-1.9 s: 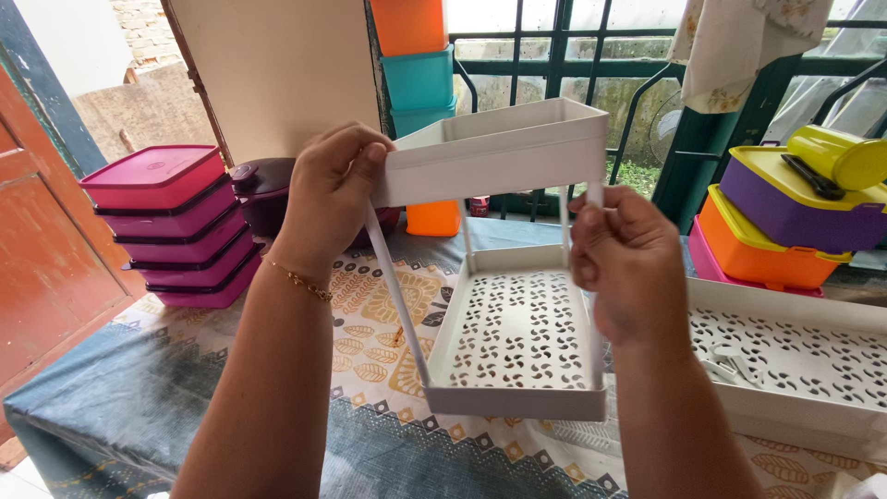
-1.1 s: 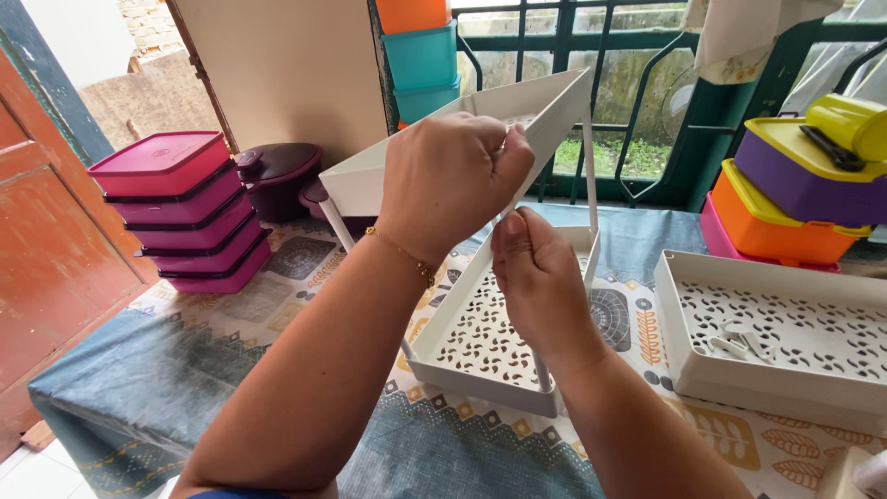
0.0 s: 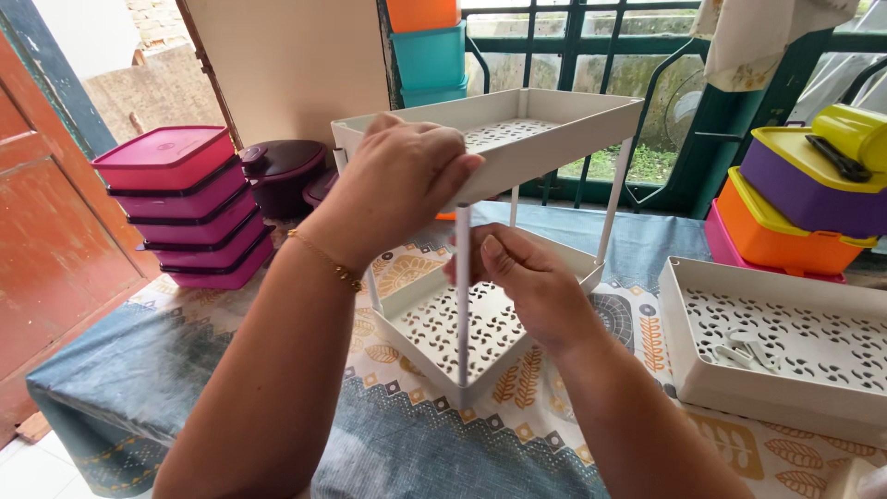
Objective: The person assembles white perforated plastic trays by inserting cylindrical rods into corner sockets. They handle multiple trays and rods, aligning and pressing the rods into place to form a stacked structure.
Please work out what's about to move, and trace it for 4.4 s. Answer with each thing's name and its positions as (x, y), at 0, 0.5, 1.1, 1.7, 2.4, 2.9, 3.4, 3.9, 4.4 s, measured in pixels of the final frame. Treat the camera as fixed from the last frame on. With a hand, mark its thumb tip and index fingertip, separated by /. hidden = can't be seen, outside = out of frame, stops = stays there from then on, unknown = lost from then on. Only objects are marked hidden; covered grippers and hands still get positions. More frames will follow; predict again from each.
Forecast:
white perforated plastic tray: (492, 139) (472, 161) (451, 149) (476, 143) (511, 146) (483, 153) (453, 163) (486, 150) (456, 163)
white perforated plastic tray: (474, 322) (468, 309) (468, 329) (480, 346) (484, 350) (448, 352) (447, 353) (494, 352) (457, 338)
white cylindrical rod: (514, 208) (532, 216) (591, 176) (625, 230) (639, 240) (600, 239) (584, 270) (601, 291) (502, 316)
white cylindrical rod: (613, 202) (610, 227) (571, 281) (530, 304) (531, 318) (480, 329) (434, 353) (377, 315) (307, 254)
white cylindrical rod: (463, 298) (364, 297) (280, 218) (319, 226) (323, 218) (323, 194) (312, 152) (427, 235) hidden
white cylindrical rod: (370, 284) (380, 268) (390, 252) hidden hidden (419, 251) (429, 240) (531, 227) (548, 204)
left hand: (474, 159)/(450, 174) (351, 196)/(354, 196) (396, 156)/(395, 150) (546, 156)/(494, 174) (529, 124)/(498, 156) (455, 144)/(424, 171) (391, 170)/(367, 199) (367, 134)/(389, 160) (516, 192)/(474, 190)
right hand: (490, 241)/(456, 248) (603, 217)/(651, 178) (547, 211)/(545, 228) (506, 241)/(505, 250) (549, 235)/(524, 275) (509, 253)/(459, 282) (586, 207)/(593, 223) (610, 185)/(584, 206) (486, 246)/(479, 254)

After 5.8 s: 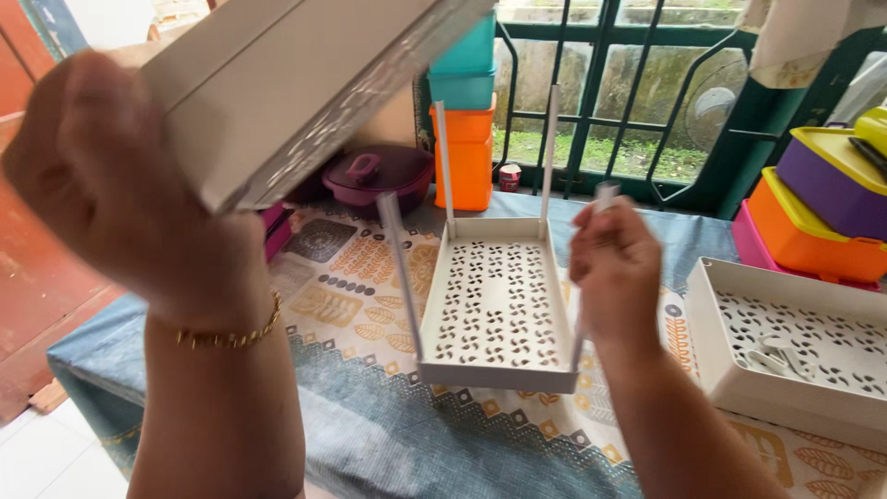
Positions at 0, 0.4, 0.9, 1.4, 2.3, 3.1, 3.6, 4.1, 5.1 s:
white perforated plastic tray: (305, 90) (245, 183) (307, 309) (312, 322) (322, 320) stops
white perforated plastic tray: (496, 302) (530, 308) hidden hidden (551, 285) (513, 275) stops
white cylindrical rod: (588, 284) (676, 262) hidden hidden (609, 270) (627, 293) (628, 291) (646, 297) (640, 295)
white cylindrical rod: (403, 277) (479, 258) hidden hidden (445, 253) (451, 261) stops
white cylindrical rod: (445, 164) (465, 171) hidden hidden (530, 181) (518, 200) stops
white cylindrical rod: (549, 152) (574, 164) hidden hidden (635, 160) (596, 211) stops
left hand: (102, 92)/(165, 171) (184, 308)/(187, 335) (309, 407)/(276, 438) (314, 397)/(294, 413) (563, 376)/(552, 340) (579, 386)/(555, 382) (574, 383)/(561, 379) (582, 395)/(562, 391) (582, 382)/(562, 384)
right hand: (596, 210)/(580, 227) (708, 179)/(679, 201) unknown

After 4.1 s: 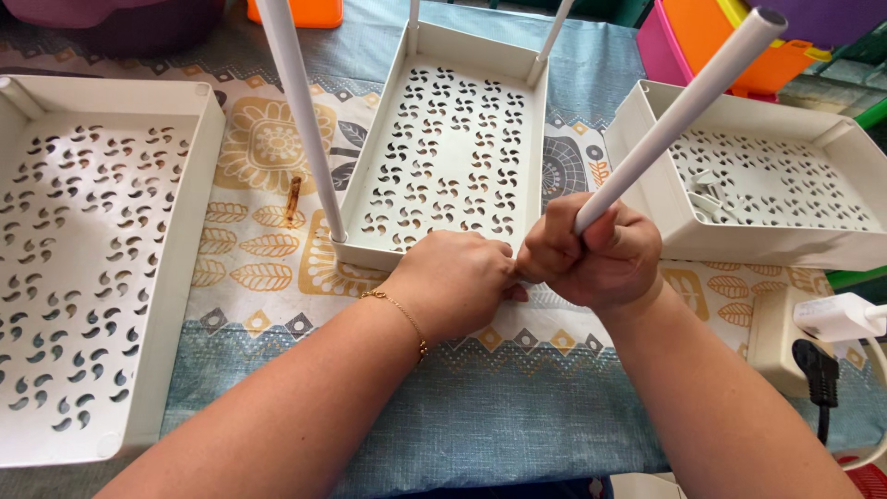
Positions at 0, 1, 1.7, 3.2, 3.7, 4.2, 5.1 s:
white cylindrical rod: (640, 159) (627, 155) (634, 156) (646, 188) (639, 185) (645, 185) (615, 152)
right hand: (618, 216)/(586, 256) (608, 201)/(576, 244) (618, 198)/(577, 244) (629, 219)/(583, 252) (637, 216)/(577, 233) (638, 218)/(595, 258) (623, 188)/(563, 241)

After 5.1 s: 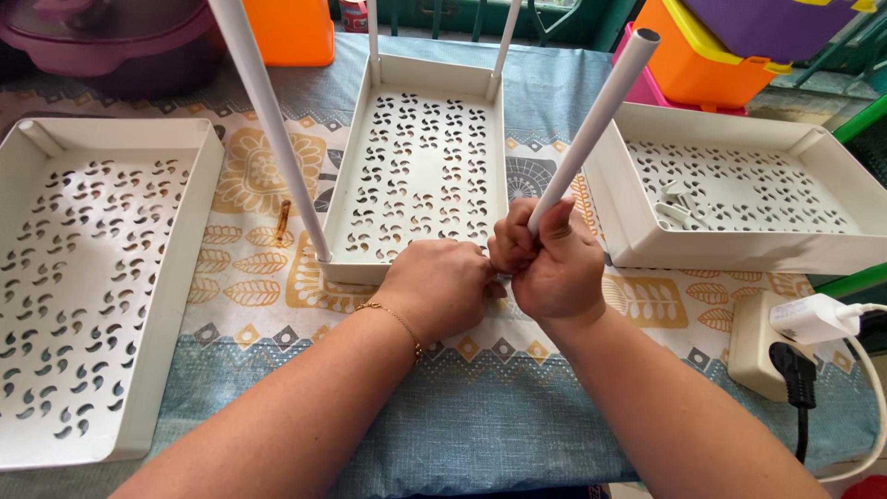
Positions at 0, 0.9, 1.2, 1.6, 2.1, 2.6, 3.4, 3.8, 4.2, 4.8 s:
white cylindrical rod: (571, 164) (576, 175) (575, 177) (589, 182) (597, 182) (574, 158) (526, 109) (67, 288) outside (150, 348)
left hand: (495, 294)/(476, 294) (496, 302)/(474, 300) (500, 304)/(482, 303) (493, 302)/(479, 304) (504, 309)/(485, 307) (501, 307)/(488, 305) (497, 310)/(475, 304) (455, 265)/(448, 271) (408, 275)/(399, 273) (426, 283)/(418, 283)
right hand: (579, 196)/(533, 250) (575, 198)/(553, 259) (576, 196)/(521, 221) (584, 222)/(532, 242) (601, 208)/(555, 264) (766, 115)/(669, 228) (548, 141)/(497, 193) (220, 320)/(184, 297) (103, 318)/(46, 319) (164, 268)/(117, 294)

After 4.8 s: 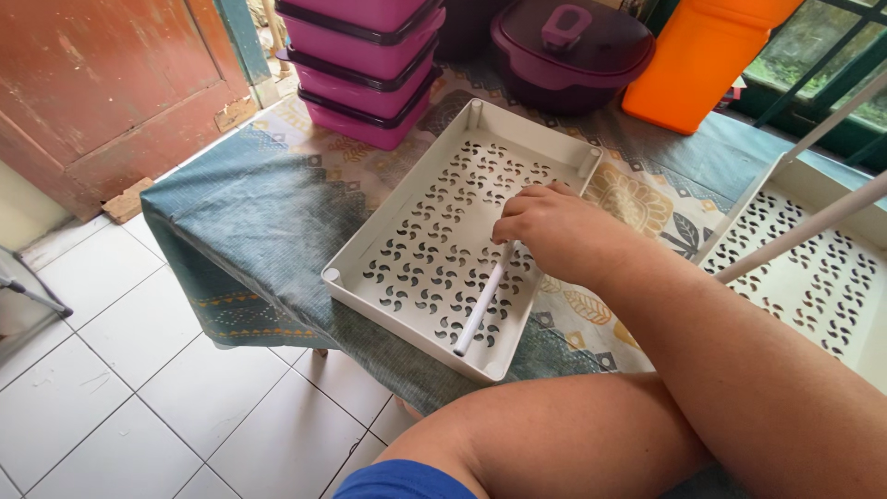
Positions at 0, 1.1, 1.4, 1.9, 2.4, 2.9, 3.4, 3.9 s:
white perforated plastic tray: (801, 270) (801, 270) (820, 267) (840, 306) (876, 306) stops
white cylindrical rod: (488, 288) (550, 291) (550, 291) (550, 291) hidden hidden hidden hidden
white cylindrical rod: (811, 229) (811, 229) (815, 212) outside outside outside outside outside
white cylindrical rod: (836, 116) (836, 116) outside outside outside stops
left hand: (747, 377)/(729, 369) (882, 413)/(832, 399) outside (780, 289)/(813, 288) (741, 361)/(766, 362) (741, 404)/(768, 388) (745, 404)/(759, 388) (743, 403)/(758, 389)
right hand: (544, 241)/(498, 241) (852, 362)/(825, 346) (792, 409)/(771, 385) outside/(869, 391) outside/(868, 347) outside outside outside

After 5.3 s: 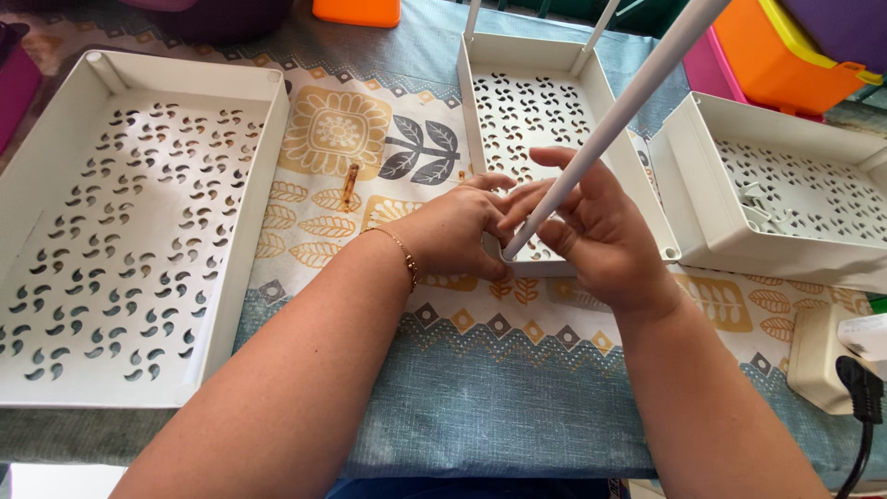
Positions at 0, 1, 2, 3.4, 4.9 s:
white perforated plastic tray: (552, 146) (552, 146) (552, 146) (563, 151) (472, 149)
white cylindrical rod: (613, 128) (617, 98) (127, 166) hidden (224, 248)
white cylindrical rod: (471, 17) (471, 17) (471, 17) outside (601, 156)
white cylindrical rod: (601, 24) (601, 24) (601, 24) outside (276, 64)
left hand: (498, 279)/(513, 254) (535, 251)/(524, 212) (162, 197)/(132, 201) (300, 202)/(263, 185) (475, 295)/(472, 263)
right hand: (525, 233)/(525, 188) (549, 209)/(556, 175) (501, 229)/(506, 202) (534, 268)/(536, 248) (554, 232)/(536, 204)

